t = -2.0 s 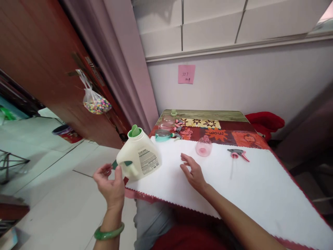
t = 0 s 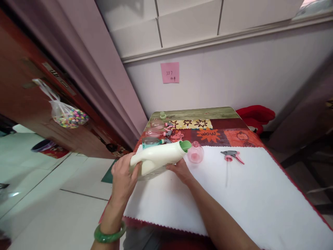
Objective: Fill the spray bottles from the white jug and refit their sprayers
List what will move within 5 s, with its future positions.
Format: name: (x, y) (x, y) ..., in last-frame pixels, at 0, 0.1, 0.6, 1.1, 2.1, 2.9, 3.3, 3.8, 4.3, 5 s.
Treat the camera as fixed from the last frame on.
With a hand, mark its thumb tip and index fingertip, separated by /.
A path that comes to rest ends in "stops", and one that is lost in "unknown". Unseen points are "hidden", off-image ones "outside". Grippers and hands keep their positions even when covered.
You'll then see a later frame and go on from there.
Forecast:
white detergent jug with green spout: (157, 159) (155, 160) (150, 161) (147, 159) (143, 156) (145, 153) (146, 153) stops
left hand: (139, 162)/(136, 155) (136, 163)/(132, 155) (123, 172)/(133, 158) (128, 168)/(134, 155) (130, 162)/(127, 154) (133, 159)/(129, 153) (134, 158)/(129, 150) (135, 157)/(129, 150) stops
right hand: (164, 167)/(167, 152) (164, 167)/(167, 153) (165, 167)/(166, 154) (167, 163)/(166, 151) (177, 153)/(174, 146) (179, 151)/(176, 145) stops

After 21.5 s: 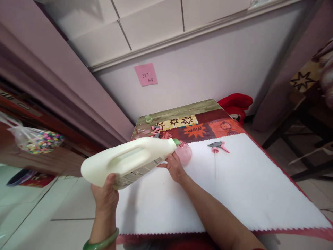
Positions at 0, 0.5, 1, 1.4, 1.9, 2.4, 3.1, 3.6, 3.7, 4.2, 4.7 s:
white detergent jug with green spout: (128, 162) (129, 162) (139, 164) (132, 168) (125, 171) stops
translucent pink spray bottle: (184, 153) (184, 153) (184, 153) (184, 153) (184, 153) (184, 153) (183, 150) (185, 152) (185, 152) (185, 153) (175, 164)
pink and grey trigger sprayer with tube: (216, 147) (216, 147) (216, 147) (216, 147) (216, 147) (216, 147) (215, 144) (210, 104) (201, 105) (186, 125) (180, 128)
right hand: (167, 153)/(164, 148) (167, 153)/(164, 148) (159, 160)/(161, 149) (131, 172)/(138, 145) (114, 179)/(121, 153) (215, 147)/(218, 152) (212, 146)/(216, 151) (203, 113)/(203, 109) (194, 115)/(195, 111) (179, 134)/(181, 128) (176, 140)/(175, 135)

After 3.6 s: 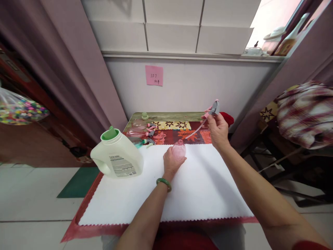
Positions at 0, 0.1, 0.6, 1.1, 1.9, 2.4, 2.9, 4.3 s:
translucent pink spray bottle: (178, 151) (179, 151) (179, 152) (176, 155) (176, 163) (177, 166) (179, 167) (172, 168)
pink and grey trigger sprayer with tube: (211, 111) (205, 111) (188, 125) (187, 124) (186, 126) (188, 129) (193, 130) (195, 130)
left hand: (184, 158)/(175, 148) (184, 158)/(176, 148) (184, 159)/(175, 148) (180, 164)/(170, 150) (161, 157)/(186, 167) (161, 159)/(186, 167) (161, 158)/(184, 163) (189, 176)/(151, 158)
right hand: (207, 116)/(206, 114) (201, 116)/(200, 114) (183, 130)/(183, 127) (186, 131)/(182, 129) (189, 137)/(178, 131) (193, 140)/(182, 136) (193, 140)/(185, 136) (184, 139)/(182, 143)

